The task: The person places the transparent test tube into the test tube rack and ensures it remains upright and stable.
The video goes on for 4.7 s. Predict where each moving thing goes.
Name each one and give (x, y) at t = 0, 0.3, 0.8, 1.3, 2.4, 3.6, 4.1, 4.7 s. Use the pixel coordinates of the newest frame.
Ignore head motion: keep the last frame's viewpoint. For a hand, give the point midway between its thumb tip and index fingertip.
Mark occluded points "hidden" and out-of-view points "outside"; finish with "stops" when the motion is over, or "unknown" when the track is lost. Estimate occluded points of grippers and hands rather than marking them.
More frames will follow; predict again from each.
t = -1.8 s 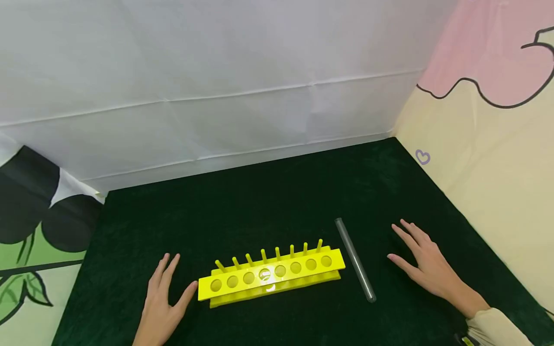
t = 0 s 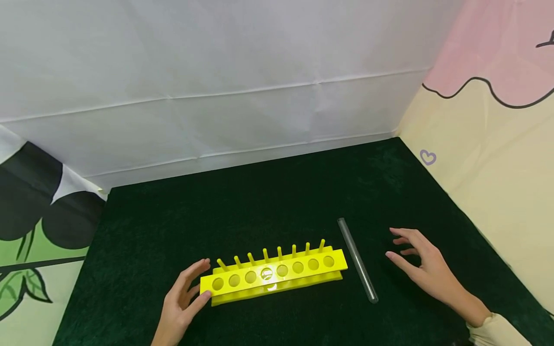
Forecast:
left hand: (203, 270) (205, 272) (205, 278) stops
right hand: (381, 241) (380, 242) (375, 241) (370, 241) (358, 238) (348, 236) (343, 238) (340, 239)

